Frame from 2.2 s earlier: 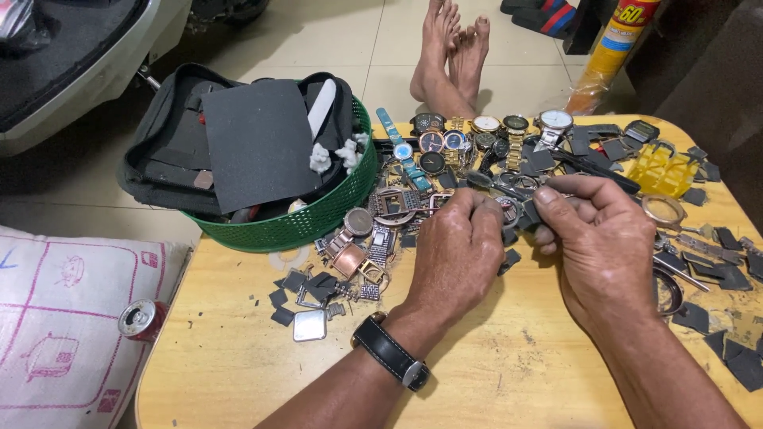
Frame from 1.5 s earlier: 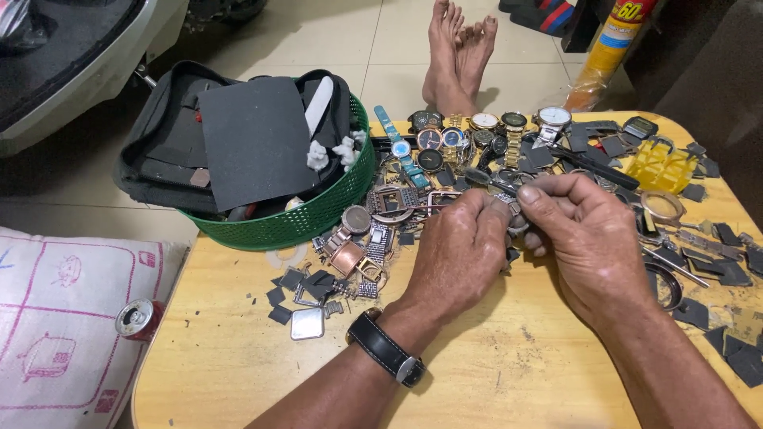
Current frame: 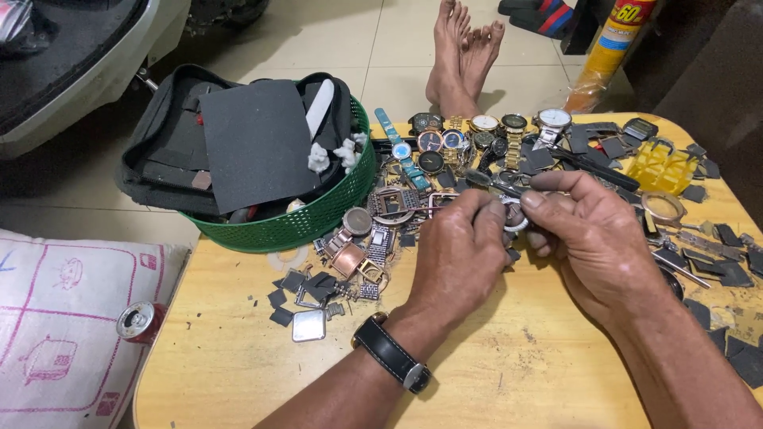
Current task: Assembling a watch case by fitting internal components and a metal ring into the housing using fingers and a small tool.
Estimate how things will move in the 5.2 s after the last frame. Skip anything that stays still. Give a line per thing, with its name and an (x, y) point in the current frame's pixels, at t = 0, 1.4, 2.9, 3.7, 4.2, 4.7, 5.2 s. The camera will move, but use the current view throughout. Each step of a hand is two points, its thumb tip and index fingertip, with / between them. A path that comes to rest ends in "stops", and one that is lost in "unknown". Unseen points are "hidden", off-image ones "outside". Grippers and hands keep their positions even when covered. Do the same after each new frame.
left hand: (500, 215)/(508, 219) (516, 224)/(516, 228) (503, 213)/(509, 204) (491, 212)/(505, 204) (492, 212)/(502, 203) (500, 213)/(512, 215) (496, 209)/(506, 210)
right hand: (537, 202)/(535, 182) (540, 190)/(545, 178) (538, 207)/(541, 177) (538, 213)/(533, 184) (535, 205)/(536, 183) (535, 193)/(541, 183) (526, 217)/(526, 201)

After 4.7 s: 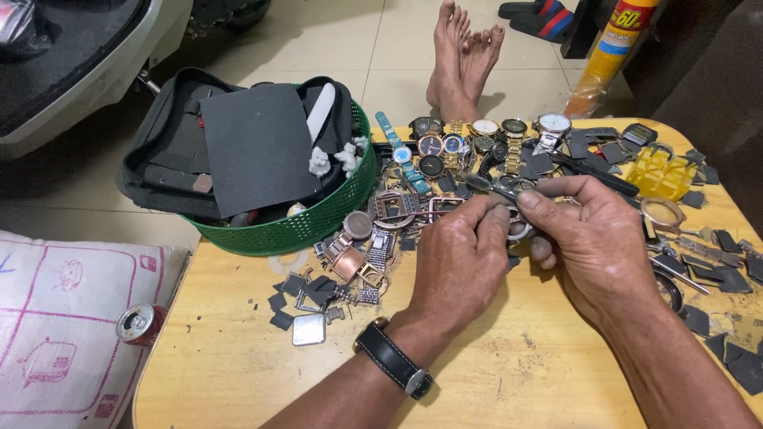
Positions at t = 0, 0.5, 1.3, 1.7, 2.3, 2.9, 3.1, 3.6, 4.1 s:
right hand: (534, 198)/(540, 188) (525, 221)/(525, 206) (531, 205)/(534, 195) (528, 202)/(535, 193) (531, 214)/(530, 198) (531, 199)/(538, 195) (532, 211)/(531, 197) (528, 204)/(529, 198) (530, 203)/(534, 195)

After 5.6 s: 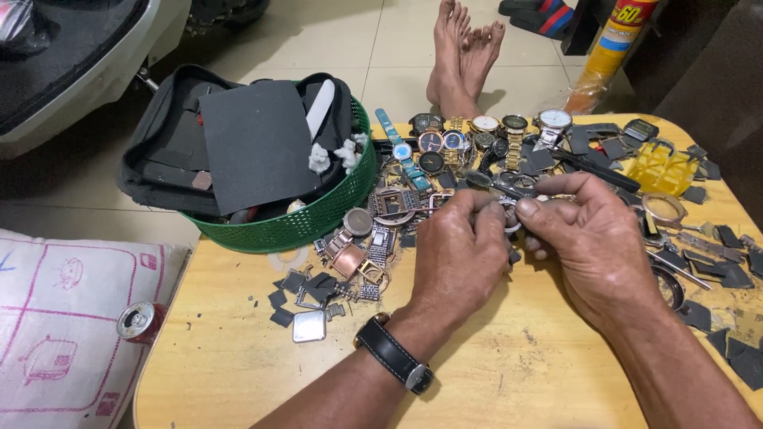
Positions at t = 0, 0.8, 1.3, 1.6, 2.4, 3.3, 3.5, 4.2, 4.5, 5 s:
silver round watch case: (510, 217) (520, 227) (518, 222) (520, 223) (527, 224) (534, 228) (521, 217) stops
left hand: (496, 215)/(500, 209) (503, 218)/(512, 226) (501, 216)/(507, 219) (507, 218)/(513, 223) (517, 223)/(518, 227) (524, 227)/(522, 230) (511, 216)/(511, 217) stops
right hand: (533, 209)/(540, 184) (538, 205)/(534, 190) (537, 200)/(541, 185) (530, 200)/(534, 197) (541, 197)/(550, 186) (540, 195)/(543, 181) (544, 199)/(542, 186) (537, 204)/(536, 197) (539, 206)/(542, 197) (544, 204)/(544, 187)

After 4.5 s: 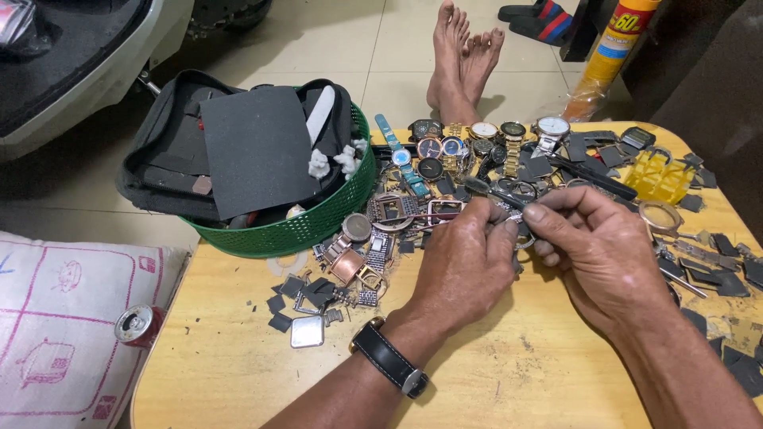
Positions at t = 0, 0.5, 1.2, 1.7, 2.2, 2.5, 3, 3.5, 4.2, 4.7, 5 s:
small dark sandpaper piece: (525, 219) (530, 217) hidden hidden (539, 215) (526, 219) hidden hidden hidden hidden hidden
left hand: (512, 230)/(512, 231) (509, 228)/(512, 228) (515, 231)/(518, 235) (520, 237)/(523, 244) (508, 226)/(511, 226) (508, 226)/(514, 229) (505, 227)/(511, 230) (512, 232)/(515, 236) (516, 233)/(514, 241) (503, 224)/(508, 224) (506, 226)/(511, 228)
right hand: (540, 213)/(542, 204) (545, 212)/(545, 194) (541, 214)/(536, 201) (541, 206)/(541, 197) (562, 201)/(558, 190) (537, 216)/(533, 196) (534, 222)/(533, 207) (531, 214)/(528, 204) (531, 212)/(527, 206) (540, 220)/(533, 203) (540, 219)/(537, 202)

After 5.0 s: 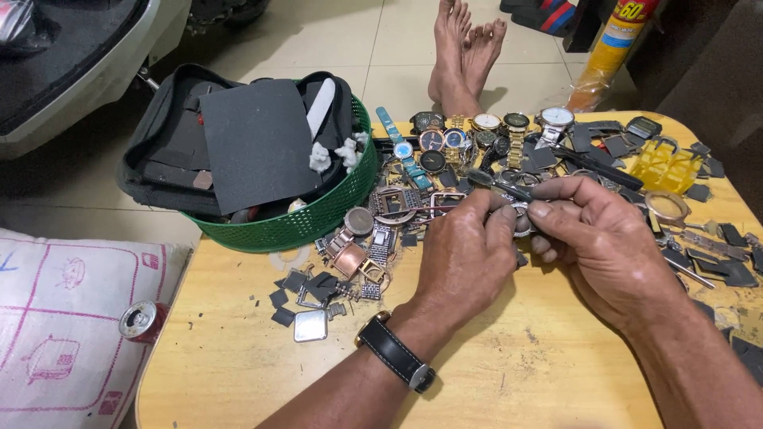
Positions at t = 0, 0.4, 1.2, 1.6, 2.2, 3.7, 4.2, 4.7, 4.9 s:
silver round watch case: (520, 219) (521, 219) (530, 225) (516, 218) (533, 232) (529, 228) (537, 231) (524, 212) (536, 229)
left hand: (506, 217)/(511, 219) (504, 217)/(512, 217) (514, 222)/(519, 231) (507, 220)/(513, 222) (519, 229)/(525, 236) (516, 223)/(520, 233) (521, 225)/(528, 232) (511, 223)/(518, 211) (512, 234)/(527, 226)
right hand: (541, 209)/(537, 193) (543, 209)/(541, 190) (541, 197)/(542, 190) (540, 205)/(538, 189) (533, 196)/(534, 191) (535, 201)/(540, 185) (536, 195)/(539, 186) stops

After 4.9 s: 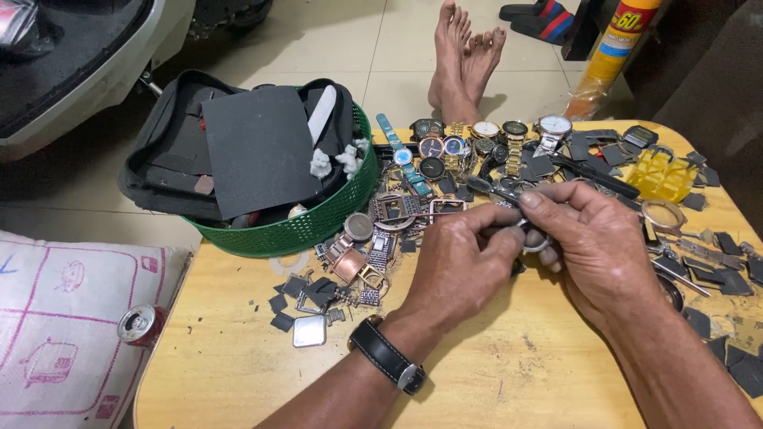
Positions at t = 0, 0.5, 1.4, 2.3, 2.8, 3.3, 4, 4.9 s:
silver round watch case: (534, 236) (517, 224) (516, 221) (518, 222) (527, 233) (520, 225) (530, 227) (516, 230)
left hand: (510, 241)/(525, 233) (501, 232)/(506, 217) (509, 230)/(506, 215) (515, 233)/(509, 218) (520, 240)/(520, 235) (519, 233)/(519, 211) (524, 240)/(525, 224) (503, 226)/(506, 222)
right hand: (534, 201)/(530, 197) (536, 210)/(532, 188) (539, 208)/(537, 187) (538, 204)/(548, 198) (536, 203)/(539, 193) (538, 202)/(542, 190) (545, 194)/(562, 193) (531, 210)/(534, 197)

